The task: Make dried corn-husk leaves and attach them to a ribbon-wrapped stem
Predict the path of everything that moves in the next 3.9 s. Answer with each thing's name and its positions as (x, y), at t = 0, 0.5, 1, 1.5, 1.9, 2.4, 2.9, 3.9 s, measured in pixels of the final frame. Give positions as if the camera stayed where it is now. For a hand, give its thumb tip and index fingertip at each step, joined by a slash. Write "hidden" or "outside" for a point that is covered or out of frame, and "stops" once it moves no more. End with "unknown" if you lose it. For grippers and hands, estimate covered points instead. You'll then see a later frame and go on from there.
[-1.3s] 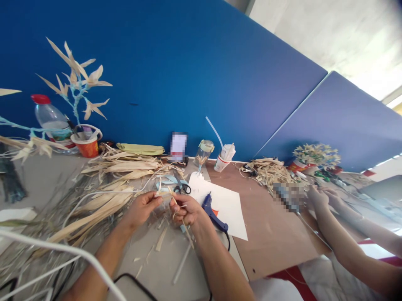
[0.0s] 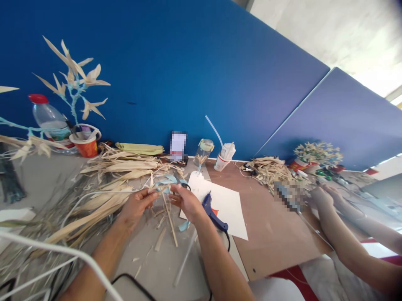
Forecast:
corn-husk leaf sprig: (155, 188) (160, 190) (161, 195) (162, 198) (163, 200) (163, 200) (163, 198) (148, 195)
left hand: (160, 194)/(158, 197) (163, 196)/(161, 197) (159, 198)/(158, 196) (161, 203)/(162, 197) (162, 205)/(165, 193) (161, 206)/(163, 196) (160, 204)/(159, 198) (148, 202)/(142, 206)
right hand: (175, 185)/(171, 188) (168, 194)/(169, 198) (177, 189)/(178, 193) (174, 191)/(176, 194) (172, 193)/(175, 196) (169, 195)/(172, 199) (168, 195)/(171, 199) (169, 183)/(168, 186)

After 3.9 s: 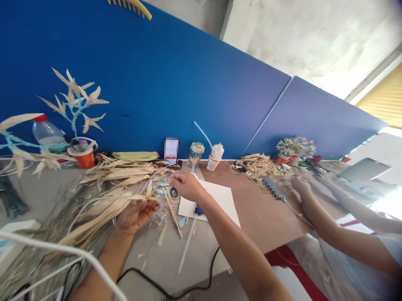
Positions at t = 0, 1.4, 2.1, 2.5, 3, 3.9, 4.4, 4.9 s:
blue hot glue gun: (199, 210) (199, 210) (203, 206) (206, 201) (193, 192) (176, 194) stops
left hand: (149, 200)/(143, 205) (148, 201)/(147, 197) (149, 201)/(140, 209) (149, 201)/(140, 209) (146, 199)/(137, 210) (146, 197)/(142, 199) (146, 198)/(143, 199) unknown
right hand: (166, 182)/(165, 185) (152, 190)/(156, 194) (211, 217)/(212, 210) (212, 210)/(211, 201) (190, 201)/(186, 204) (176, 201)/(173, 206) (176, 199)/(178, 206) (176, 198)/(179, 206)

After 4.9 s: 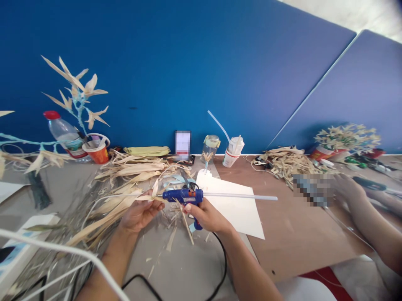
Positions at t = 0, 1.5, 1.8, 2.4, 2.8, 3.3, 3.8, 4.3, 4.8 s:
blue hot glue gun: (186, 196) (185, 197) (205, 187) (215, 201) (211, 203) stops
corn-husk leaf sprig: hidden (153, 195) (151, 194) (151, 196) (153, 197) (154, 196) (153, 196) (154, 189) (154, 187)
right hand: (184, 204)/(188, 213) (185, 205)/(186, 211) (199, 194)/(199, 197) (218, 208)/(222, 202) (167, 193)/(166, 198) (157, 193)/(159, 199) (169, 186)/(163, 194) (159, 199)/(155, 197) (159, 203)/(152, 192)

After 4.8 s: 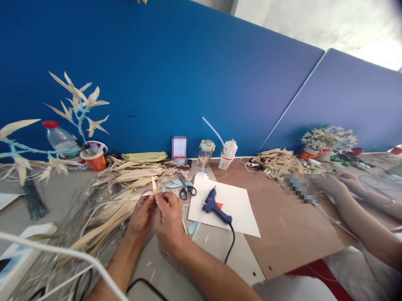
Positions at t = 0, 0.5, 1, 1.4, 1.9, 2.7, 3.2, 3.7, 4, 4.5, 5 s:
black-handled scissors: (186, 187) (186, 187) (176, 196) (174, 188) (179, 196) (176, 224) (180, 227) (178, 227) (178, 229) (171, 232) (170, 232)
corn-husk leaf sprig: (154, 191) (143, 187) (146, 190) (145, 189) (146, 189) (150, 196) (157, 202) (158, 203) (158, 205) stops
left hand: (156, 196)/(155, 195) (145, 193)/(141, 199) (148, 194)/(143, 201) (147, 195)/(142, 200) (147, 196)/(142, 201) (149, 200)/(147, 199) (153, 204)/(156, 202) (154, 205)/(157, 203) (154, 207)/(157, 208) stops
right hand: (160, 206)/(153, 195) (185, 183)/(182, 182) (185, 192)/(186, 187) (186, 196)/(184, 188) (187, 192)/(186, 193) (211, 223)/(194, 218) (212, 228)/(197, 227) (207, 229)/(194, 227) (212, 228)/(198, 231) (206, 227)/(195, 234) (204, 230)/(194, 233)

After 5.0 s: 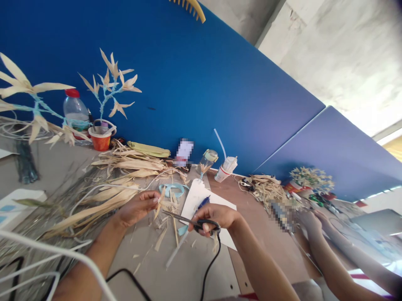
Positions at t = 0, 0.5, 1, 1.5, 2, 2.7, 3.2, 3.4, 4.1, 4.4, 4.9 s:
black-handled scissors: (192, 222) (192, 223) (196, 229) (199, 221) (196, 221) (201, 223) (199, 222) (199, 222) (198, 223) (198, 223) (197, 198)
corn-husk leaf sprig: (160, 200) (161, 200) (161, 198) (161, 197) (161, 197) (162, 196) (163, 196) (162, 196) (162, 196) (162, 196) (160, 192)
left hand: (159, 200)/(158, 204) (159, 199)/(159, 203) (158, 197)/(157, 199) (158, 197)/(157, 198) stops
right hand: (205, 231)/(190, 233) (201, 235)/(189, 233) (204, 245)/(193, 236) (207, 233)/(196, 231) (202, 233)/(193, 230) (207, 233)/(196, 232) (203, 234)/(195, 232) (203, 234)/(195, 233) (201, 236)/(194, 234) (201, 235)/(196, 233) (195, 208)/(198, 203)

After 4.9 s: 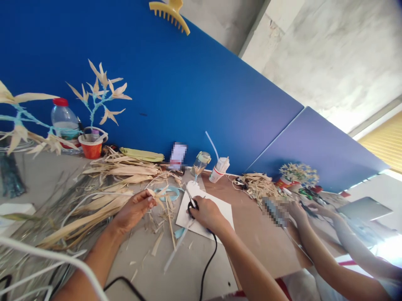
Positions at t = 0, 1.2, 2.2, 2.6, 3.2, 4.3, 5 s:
black-handled scissors: (191, 199) (175, 202) (182, 202) stops
corn-husk leaf sprig: (155, 196) (150, 187) (145, 180) (144, 180) (144, 180) (159, 189) (165, 192)
light blue ribbon: (168, 193) (168, 193) (158, 192) (164, 188) (170, 174) (164, 222) (163, 225)
left hand: (154, 198)/(153, 200) (149, 192)/(147, 196) (147, 188)/(144, 188) (147, 188)/(143, 187) (146, 189)/(142, 188) (161, 198)/(157, 193) (164, 201)/(161, 196)
right hand: (191, 209)/(193, 205) (176, 207)/(179, 205) (163, 193)/(160, 189) (167, 182)/(163, 183) (196, 144)/(194, 148) (165, 196)/(165, 199) (165, 200)/(163, 201)

